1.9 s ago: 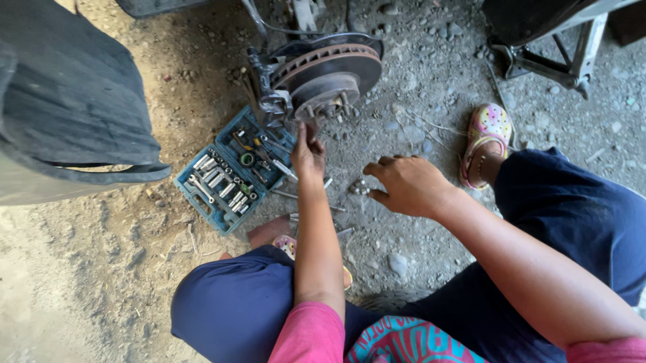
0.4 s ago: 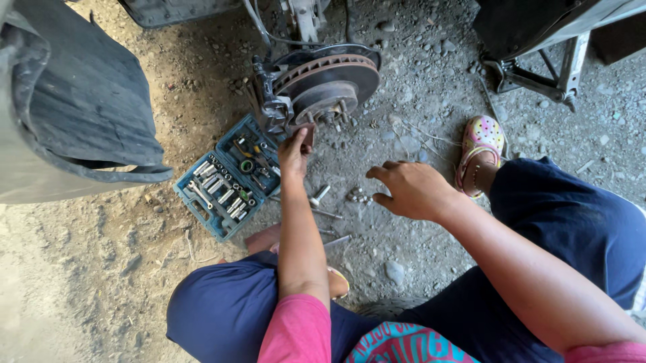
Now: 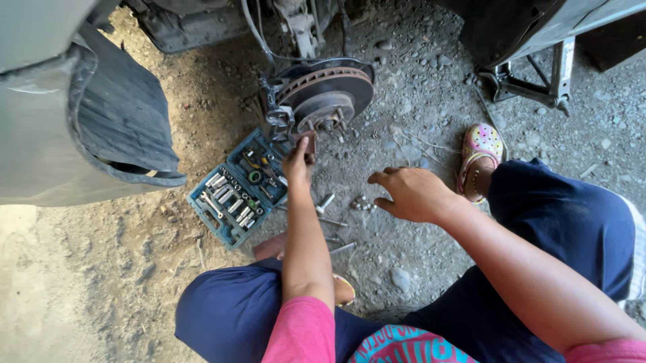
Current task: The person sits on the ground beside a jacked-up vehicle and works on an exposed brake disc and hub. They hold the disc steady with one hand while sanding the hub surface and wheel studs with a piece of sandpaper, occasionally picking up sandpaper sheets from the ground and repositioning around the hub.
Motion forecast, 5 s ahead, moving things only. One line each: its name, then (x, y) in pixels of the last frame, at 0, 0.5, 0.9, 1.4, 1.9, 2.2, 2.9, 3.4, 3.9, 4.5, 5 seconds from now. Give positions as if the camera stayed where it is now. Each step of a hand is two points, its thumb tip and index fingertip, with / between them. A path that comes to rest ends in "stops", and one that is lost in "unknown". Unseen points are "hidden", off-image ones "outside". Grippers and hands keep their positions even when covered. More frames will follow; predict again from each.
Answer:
small folded reddish-brown sandpaper piece: (308, 145) (332, 218) (306, 152) (307, 135) (311, 157) (302, 147) (294, 135) (302, 144) (300, 139) (279, 140) (290, 141)
left hand: (305, 131)/(305, 133) (324, 184)/(331, 175) (309, 149)/(298, 146) (302, 129)/(300, 131) (311, 156)/(307, 160) (299, 145)/(295, 145) (300, 129)/(296, 128) (302, 143)/(297, 144) (297, 141)/(296, 143) (293, 129)/(288, 129) (296, 131)/(293, 141)
right hand: (379, 203)/(372, 181) (381, 209)/(374, 182) (366, 199)/(361, 174) (362, 197)/(359, 174) (354, 193)/(351, 172) (347, 199)/(343, 179) (348, 185)/(347, 168) (301, 99)/(294, 55) (306, 77)/(316, 53) (292, 73)/(302, 53) (289, 72)/(299, 55)

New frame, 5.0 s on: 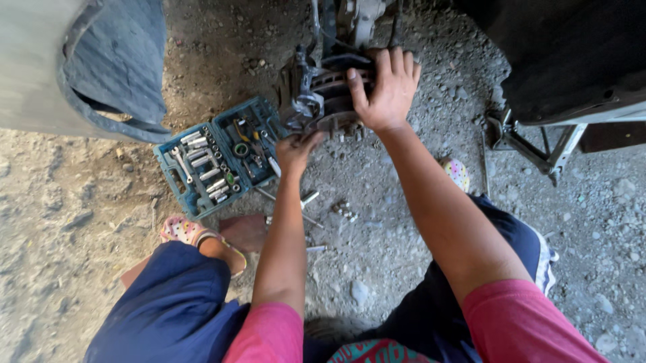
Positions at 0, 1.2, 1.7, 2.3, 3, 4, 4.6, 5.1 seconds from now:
small folded reddish-brown sandpaper piece: (307, 136) (306, 132) (304, 132) (315, 132) (308, 152) (314, 142) (351, 141) (317, 140)
left hand: (319, 129)/(310, 137) (321, 126)/(311, 124) (322, 122)/(311, 124) (319, 123)/(319, 120) (318, 148)/(312, 148) (320, 130)/(315, 132) (349, 142)/(344, 141) (309, 131)/(305, 139)

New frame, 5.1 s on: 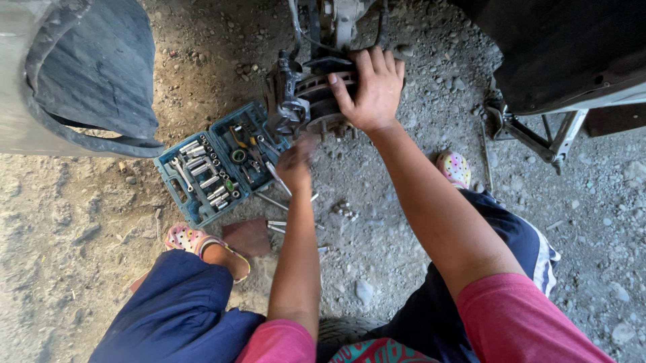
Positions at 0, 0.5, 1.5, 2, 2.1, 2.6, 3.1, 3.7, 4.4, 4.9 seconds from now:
small folded reddish-brown sandpaper piece: (306, 144) (345, 163) (281, 154) (310, 160) (314, 153) (259, 175) (329, 149) (335, 183) (360, 153) (351, 150)
left hand: (297, 136)/(294, 144) (343, 159)/(335, 159) (268, 143)/(271, 146) (316, 150)/(307, 148) (317, 145)/(312, 144) (241, 164)/(247, 153) (332, 135)/(327, 147) (341, 183)/(340, 179) (278, 163)/(270, 162) (306, 127)/(289, 96)
right hand: (331, 77)/(352, 58) (331, 81)/(352, 62) (329, 82)/(351, 60) (327, 83)/(344, 60) (322, 82)/(343, 58) (320, 80)/(343, 57) (327, 104)/(350, 64) (337, 182)/(338, 184) (364, 157)/(370, 153) (352, 153)/(353, 143)

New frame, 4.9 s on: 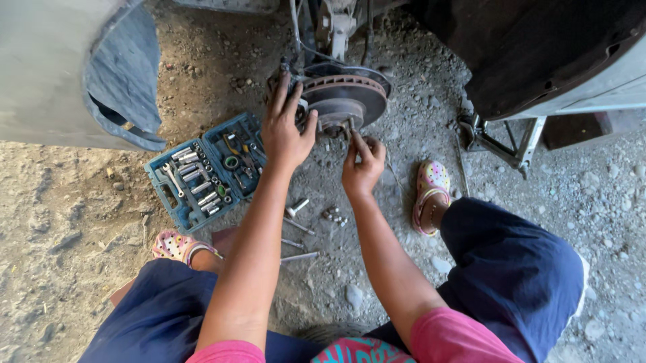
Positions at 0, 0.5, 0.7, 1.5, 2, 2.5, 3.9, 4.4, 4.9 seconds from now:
small folded reddish-brown sandpaper piece: (353, 135) (344, 137) (340, 139) (339, 133) (341, 132) (341, 145) (336, 135) (349, 142) (323, 164)
left hand: (314, 112)/(300, 84) (320, 116)/(298, 84) (320, 115)/(297, 81) (324, 115)/(294, 79) (324, 114)/(294, 77) (327, 117)/(298, 79) (328, 117)/(294, 79) (330, 120)/(297, 78) (333, 119)/(302, 77)
right hand: (354, 139)/(355, 128) (343, 134)/(346, 124) (339, 133)/(346, 127) (342, 137)/(341, 121) (341, 131)/(344, 117) (344, 152)/(344, 134) (341, 137)/(340, 121) (350, 139)/(351, 127) (319, 156)/(319, 153)

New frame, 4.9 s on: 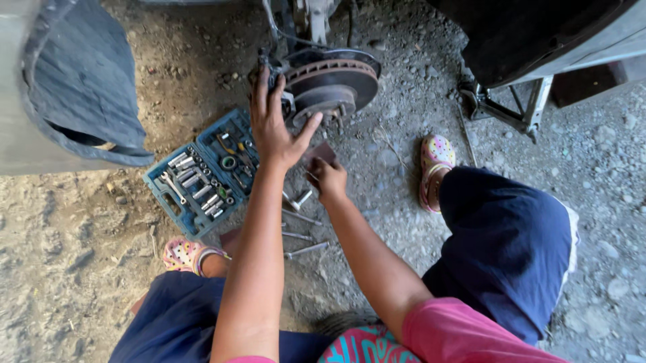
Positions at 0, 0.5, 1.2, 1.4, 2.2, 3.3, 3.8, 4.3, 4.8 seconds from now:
small folded reddish-brown sandpaper piece: (320, 156) (338, 130) (335, 134) (338, 133) (345, 126) (342, 129) (344, 125) (332, 166) (314, 154)
left hand: (322, 110)/(283, 69) (325, 112)/(282, 70) (326, 112)/(286, 71) (326, 114)/(286, 72) (332, 115)/(291, 73) (329, 115)/(285, 74) (327, 116)/(281, 75) (291, 112)/(262, 93) (317, 157)/(308, 156)
right hand: (314, 149)/(314, 145) (331, 124)/(329, 119) (326, 132)/(323, 130) (332, 129)/(329, 123) (346, 122)/(346, 109) (349, 140)/(346, 122) (345, 130)/(343, 117) (328, 164)/(330, 154) (320, 155)/(317, 130)

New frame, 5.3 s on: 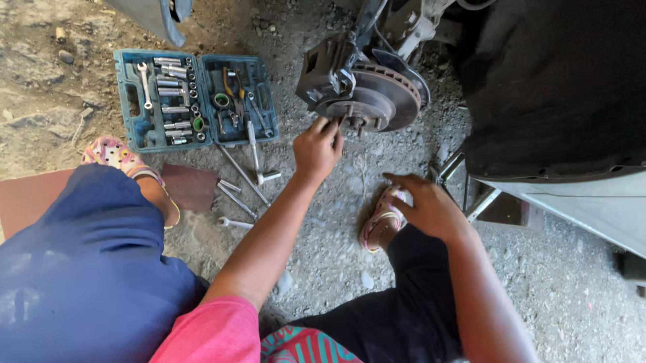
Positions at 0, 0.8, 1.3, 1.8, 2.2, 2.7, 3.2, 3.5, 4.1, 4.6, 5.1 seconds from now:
small folded reddish-brown sandpaper piece: (337, 123) (347, 123) (347, 124) (346, 124) (354, 123) (352, 123) (350, 123) (352, 128) (355, 122) (347, 126) (363, 125)
left hand: (339, 131)/(339, 120) (348, 125)/(347, 116) (343, 140)/(340, 142) (348, 129)/(348, 121) (352, 132)/(356, 118) (350, 155)/(348, 159) (351, 131)/(352, 119) (348, 137)/(354, 127) (352, 130)/(354, 119) (345, 132)/(350, 119) (358, 136)/(365, 122)
right hand: (388, 199)/(383, 173) (385, 204)/(379, 177) (375, 207)/(369, 177) (379, 209)/(374, 181) (376, 210)/(368, 179) (375, 215)/(369, 185) (383, 214)/(376, 183) (381, 210)/(376, 177) (387, 215)/(381, 183) (385, 212)/(377, 180) (384, 214)/(376, 179)

